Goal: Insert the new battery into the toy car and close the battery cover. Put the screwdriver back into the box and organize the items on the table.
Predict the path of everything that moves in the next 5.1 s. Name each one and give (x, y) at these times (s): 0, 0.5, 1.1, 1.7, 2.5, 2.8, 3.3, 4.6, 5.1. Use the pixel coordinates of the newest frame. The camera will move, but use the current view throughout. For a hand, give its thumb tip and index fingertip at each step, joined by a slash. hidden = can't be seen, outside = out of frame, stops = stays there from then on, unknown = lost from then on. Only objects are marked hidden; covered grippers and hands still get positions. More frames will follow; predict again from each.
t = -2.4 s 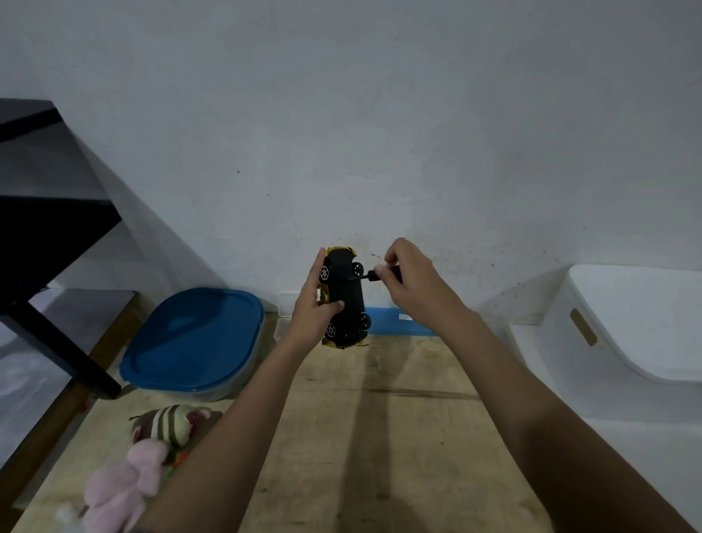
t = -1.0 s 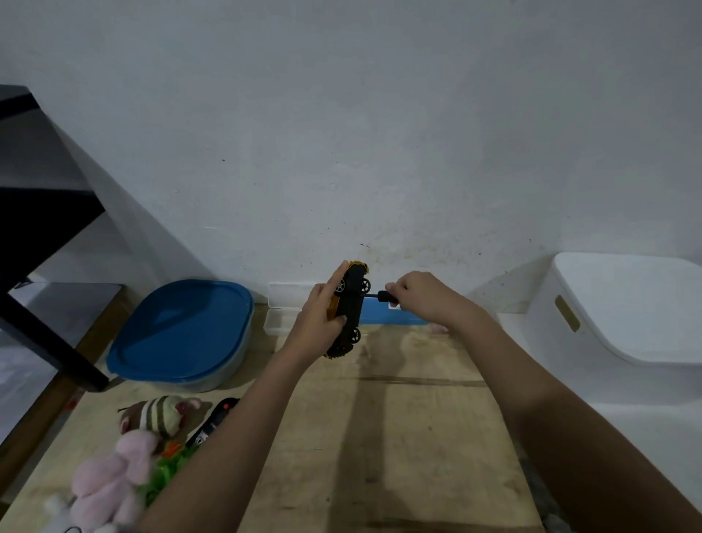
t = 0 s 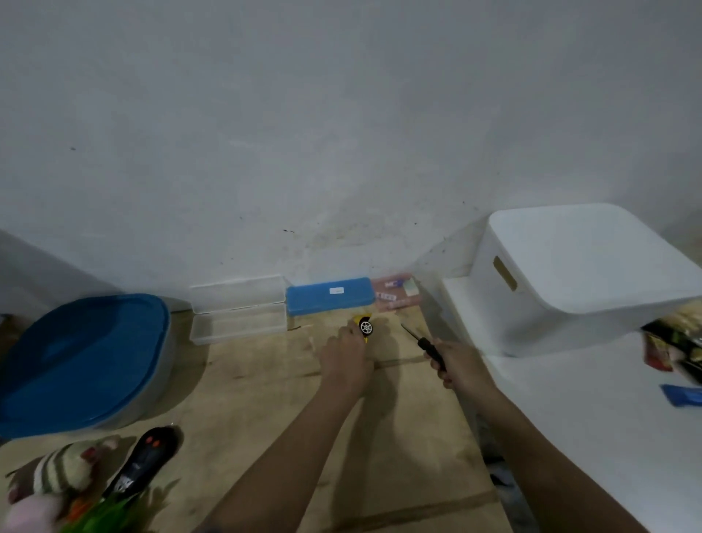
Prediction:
yellow toy car: (360, 332) (379, 340) (385, 343) (391, 354) (385, 355) stops
black-handled screwdriver: (426, 346) (432, 338) (438, 335) (433, 337) (243, 317) (229, 326) (230, 322) (243, 315) (242, 317)
left hand: (364, 350)/(349, 315) (395, 347)/(373, 315) (402, 346)/(377, 319) (410, 352)/(380, 323) (232, 339)/(204, 322) (227, 334)/(204, 319) (228, 330)/(203, 317) (206, 325)/(195, 314) (37, 438)/outside
right hand: (438, 343)/(425, 358) (439, 337)/(431, 352) (443, 337)/(435, 339) (441, 340)/(432, 344) (253, 317)/(250, 316) (246, 319)/(240, 316) (250, 316)/(240, 304) (251, 317)/(239, 307) (108, 369)/(101, 352)

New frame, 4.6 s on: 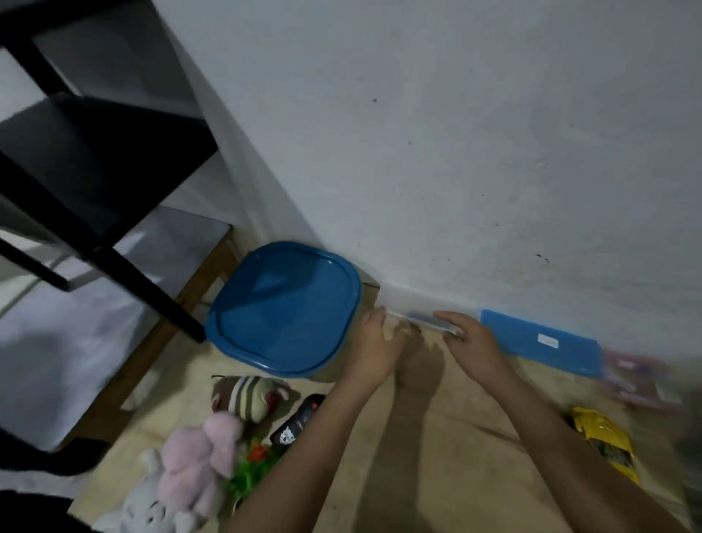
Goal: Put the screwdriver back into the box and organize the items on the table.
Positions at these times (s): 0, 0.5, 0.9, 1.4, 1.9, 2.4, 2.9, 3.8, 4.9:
clear hinged plastic case: (426, 309) (412, 316) stops
blue rounded square lid: (285, 308) (285, 308) (285, 308) (286, 301) (276, 302) (278, 301) (265, 247) (450, 478) (449, 479)
white plush dog: (145, 509) (145, 509) (145, 509) (145, 509) (145, 509) (145, 509) (145, 509) (145, 509) (121, 501)
pink plush toy: (197, 462) (197, 462) (197, 462) (197, 462) (197, 462) (197, 462) (197, 462) (197, 462) (182, 439)
brown striped plush toy: (249, 397) (249, 397) (249, 397) (249, 397) (249, 397) (249, 397) (249, 397) (249, 397) (207, 391)
left hand: (400, 326)/(388, 304) (240, 369)/(207, 331) (244, 376)/(234, 325) unknown
right hand: (444, 333)/(432, 313) (304, 330)/(299, 308) (263, 329)/(274, 306) (210, 332)/(239, 295) (205, 323)/(228, 309) (221, 344)/(238, 330) (277, 274)/(275, 254) (375, 489)/(395, 452) (180, 456)/(177, 410)

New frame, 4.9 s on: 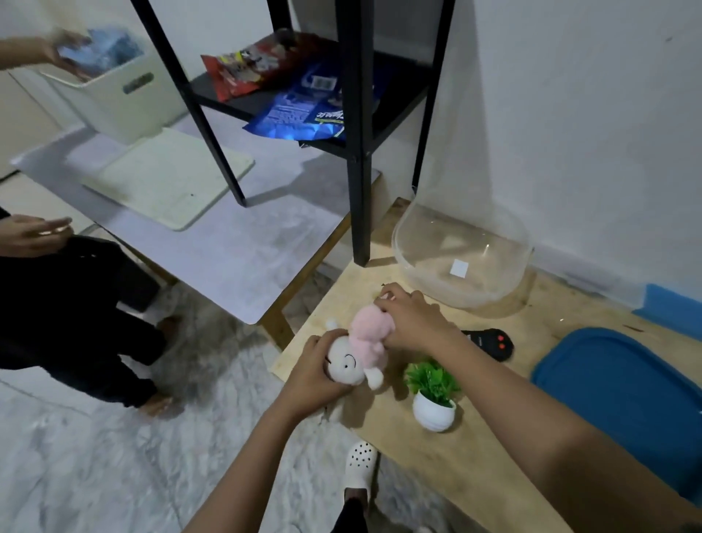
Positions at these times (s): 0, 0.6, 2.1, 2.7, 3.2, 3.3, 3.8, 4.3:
white plush dog: (344, 362) (436, 200) (435, 247) stops
pink plush toy: (371, 333) (481, 226) (461, 278) stops
brown striped plush toy: (388, 301) (474, 273) (488, 266) stops
black remote control: (488, 344) (488, 344) (471, 342) (493, 342) (636, 223) (642, 205) (545, 226) (492, 228)
small artificial plant in white pot: (433, 396) (433, 396) (433, 396) (461, 394) (470, 239) (461, 189) (450, 186) (464, 206)
left hand: (364, 380)/(355, 333) (457, 208)/(422, 172) (422, 320)/(419, 308) (471, 423)/(442, 384) (478, 267)/(458, 247) (473, 210)/(448, 194) (454, 199)/(428, 186) (457, 215)/(449, 196)
right hand: (379, 343)/(370, 309) (461, 240)/(476, 236) (485, 342)/(476, 335) (492, 356)/(496, 319) (629, 205)/(699, 178) (651, 178)/(689, 179) (547, 217)/(558, 226) (509, 245)/(506, 215)

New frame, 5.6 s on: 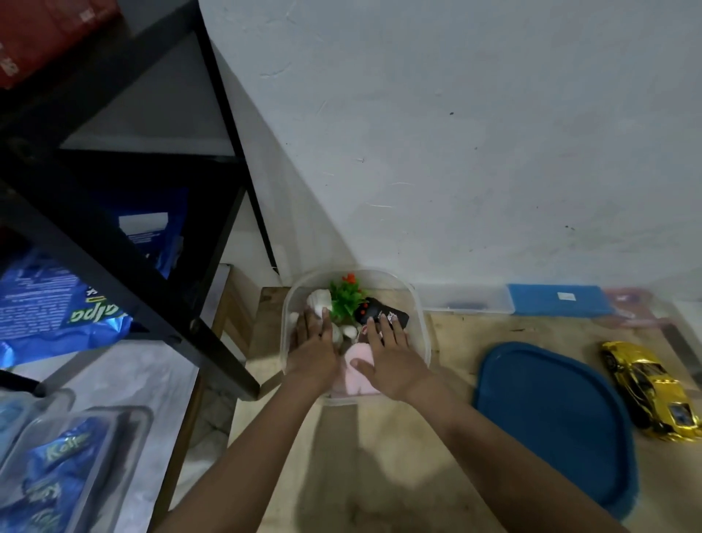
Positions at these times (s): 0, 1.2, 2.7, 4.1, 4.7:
blue rounded square lid: (557, 423) (562, 427) (358, 331) stops
pink plush toy: (359, 368) (378, 376) hidden hidden hidden
left hand: (336, 337)/(320, 305) (507, 425)/(478, 405) (296, 351)/(288, 335) (358, 307)/(331, 270) (331, 320)/(303, 288)
right hand: (354, 356)/(373, 315) (626, 488)/(630, 460) (421, 339)/(424, 333) (364, 310)/(391, 274) (392, 323)/(416, 291)

